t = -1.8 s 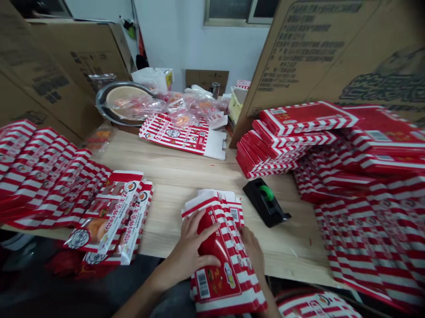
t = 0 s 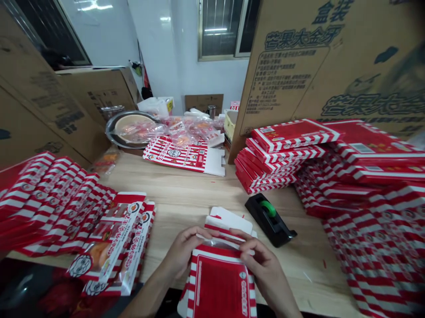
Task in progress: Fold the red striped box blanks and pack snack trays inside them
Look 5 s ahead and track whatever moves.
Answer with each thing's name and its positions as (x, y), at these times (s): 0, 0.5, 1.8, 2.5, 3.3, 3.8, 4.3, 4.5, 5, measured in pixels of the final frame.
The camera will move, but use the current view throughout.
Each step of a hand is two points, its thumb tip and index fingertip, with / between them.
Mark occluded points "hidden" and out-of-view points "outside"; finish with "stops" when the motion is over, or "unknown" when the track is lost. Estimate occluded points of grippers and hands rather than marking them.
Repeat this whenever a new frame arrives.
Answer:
red striped snack box: (219, 287) (223, 304) (209, 286) (223, 308) (198, 187) stops
red striped snack box: (108, 234) (108, 234) (108, 234) (108, 234) (117, 237) (155, 212) (224, 308) (223, 310) outside
left hand: (207, 239)/(210, 240) (206, 246)/(207, 253) (208, 225)/(206, 230) (238, 258)/(239, 263) (147, 227)/(130, 209) (148, 214)/(132, 183) (201, 245)/(203, 249) (201, 236)/(206, 242) (208, 240)/(211, 242)
right hand: (242, 248)/(243, 256) (237, 252)/(237, 254) (294, 238)/(292, 245) (240, 281)/(223, 235) (235, 228)/(232, 224) (235, 235)/(235, 215) (250, 254)/(248, 264) (251, 249)/(248, 241) (235, 250)/(237, 248)

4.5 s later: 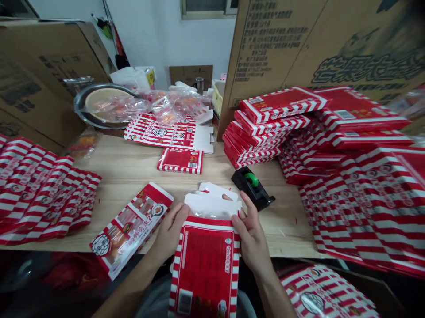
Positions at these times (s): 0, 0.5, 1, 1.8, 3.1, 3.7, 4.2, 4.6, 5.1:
red striped snack box: (206, 265) (206, 272) (209, 272) (216, 273) (209, 269) (186, 158) stops
red striped snack box: (218, 191) (218, 191) (218, 191) (218, 191) (218, 191) (209, 242) (217, 253) (220, 269) (220, 275)
left hand: (188, 207)/(193, 213) (193, 210)/(197, 211) (191, 227)/(194, 221) (192, 218)/(191, 220) (228, 222)/(230, 227) (178, 172)/(177, 166) (196, 212)/(199, 202) (201, 210)/(204, 213) (203, 214)/(207, 217)
right hand: (234, 214)/(232, 207) (219, 216)/(221, 214) (229, 224)/(221, 224) (252, 235)/(239, 220) (230, 240)/(212, 203) (227, 214)/(227, 204) (235, 219)/(236, 205) (245, 221)/(241, 215) (236, 222)/(239, 222)

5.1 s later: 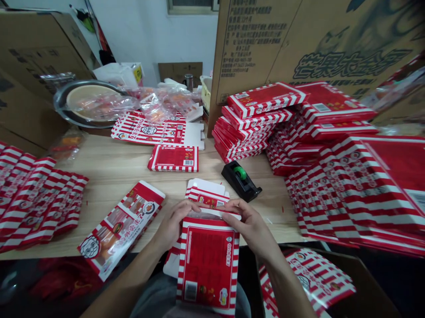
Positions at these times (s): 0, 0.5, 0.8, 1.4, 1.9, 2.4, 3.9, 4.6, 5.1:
red striped snack box: (209, 263) (212, 266) (213, 268) (214, 268) (214, 255) (187, 244) (170, 154) stops
red striped snack box: (122, 230) (122, 230) (122, 230) (122, 230) (122, 230) (122, 230) (130, 222) (163, 246) (201, 256)
left hand: (193, 208)/(197, 211) (197, 227)/(200, 220) (200, 230)/(201, 226) (203, 227)/(204, 227) (197, 212)/(197, 213) (193, 192)/(191, 196) (145, 179)/(139, 174) unknown
right hand: (224, 213)/(227, 213) (220, 222)/(218, 218) (220, 227)/(220, 228) (241, 227)/(238, 228) (262, 209)/(252, 204) (263, 195)/(261, 199) (204, 210)/(203, 215) (193, 200)/(199, 181) (225, 216)/(223, 210)

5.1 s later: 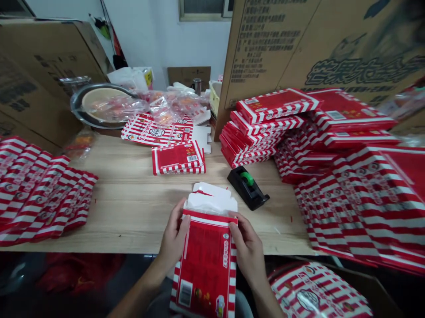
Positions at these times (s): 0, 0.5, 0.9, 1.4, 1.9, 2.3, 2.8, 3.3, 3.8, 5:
red striped snack box: (179, 170) (179, 170) (179, 170) (179, 170) (179, 170) (179, 170) (179, 170) (179, 170) hidden (189, 181)
red striped snack box: (179, 165) (179, 165) (179, 165) (179, 165) (179, 165) (179, 165) (179, 165) (179, 165) hidden (189, 175)
red striped snack box: (177, 156) (177, 156) (177, 156) (177, 156) (177, 156) (177, 156) (177, 156) (177, 156) hidden (188, 169)
red striped snack box: (206, 263) (208, 274) (210, 276) (211, 274) (215, 272) (190, 238) (194, 241) (200, 249) (171, 137) (186, 156)
left hand: (185, 216)/(185, 204) (193, 213)/(197, 203) (197, 215)/(197, 219) (195, 227)/(194, 231) (201, 226)/(199, 229) (194, 196)/(192, 195) (200, 193)/(198, 196) (225, 217)/(224, 218) (125, 131)/(131, 132) (168, 166)/(168, 164)
right hand: (232, 223)/(229, 216) (232, 227)/(229, 225) (222, 222)/(225, 222) (224, 230)/(222, 230) (236, 252)/(227, 234) (267, 192)/(266, 194) (269, 201)/(268, 208) (221, 236)/(214, 190) (213, 143)/(203, 142) (215, 139)/(214, 133)

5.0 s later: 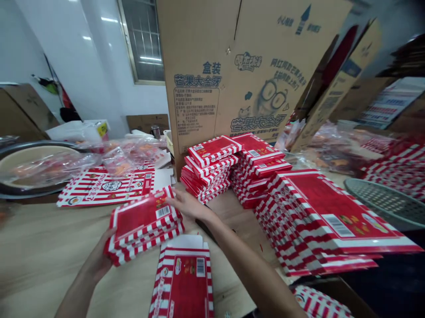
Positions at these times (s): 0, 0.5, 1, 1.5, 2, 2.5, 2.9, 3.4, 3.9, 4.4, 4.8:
red striped snack box: (149, 246) (151, 247) (130, 260) (195, 161) (215, 154) stops
red striped snack box: (148, 238) (150, 240) (128, 253) (194, 153) (213, 147) stops
red striped snack box: (146, 231) (149, 234) (127, 245) (193, 145) (212, 141) stops
red striped snack box: (143, 215) (147, 219) (125, 227) (193, 128) (211, 129) stops
red striped box blank: (186, 287) (186, 287) (186, 287) (186, 287) (186, 287) (186, 287) (175, 305) outside outside outside outside
left hand: (121, 232)/(123, 227) (124, 231)/(129, 228) (97, 242)/(108, 239) (160, 132)/(174, 136) (185, 138)/(193, 142) (130, 206)/(131, 204) (179, 254)/(177, 253) (193, 271)/(175, 284) (156, 278)/(144, 240) (148, 304)/(148, 270) (154, 282)/(159, 286)
right hand: (168, 193)/(168, 186) (210, 157)/(215, 150) (152, 219)/(150, 212) (230, 120)/(224, 126) (235, 130)/(240, 131) (220, 179)/(222, 170) (194, 284)/(201, 261) (187, 317)/(182, 300) (187, 302)/(184, 294) (203, 278)/(199, 258) (203, 268)/(199, 246)

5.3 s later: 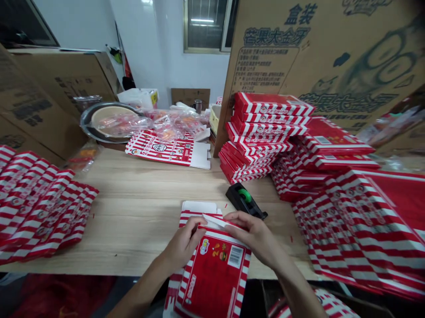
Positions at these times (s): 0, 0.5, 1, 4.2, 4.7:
red striped box blank: (214, 272) (218, 277) (218, 275) hidden (183, 243)
clear wrapped snack tray: hidden hidden hidden (174, 141) (199, 192)
left hand: (202, 228)/(204, 228) (198, 233)/(206, 224) (193, 221)/(199, 222) (171, 148)/(171, 147) (168, 131)/(167, 134)
right hand: (225, 226)/(225, 223) (238, 233)/(232, 232) (254, 243)/(240, 224) unknown

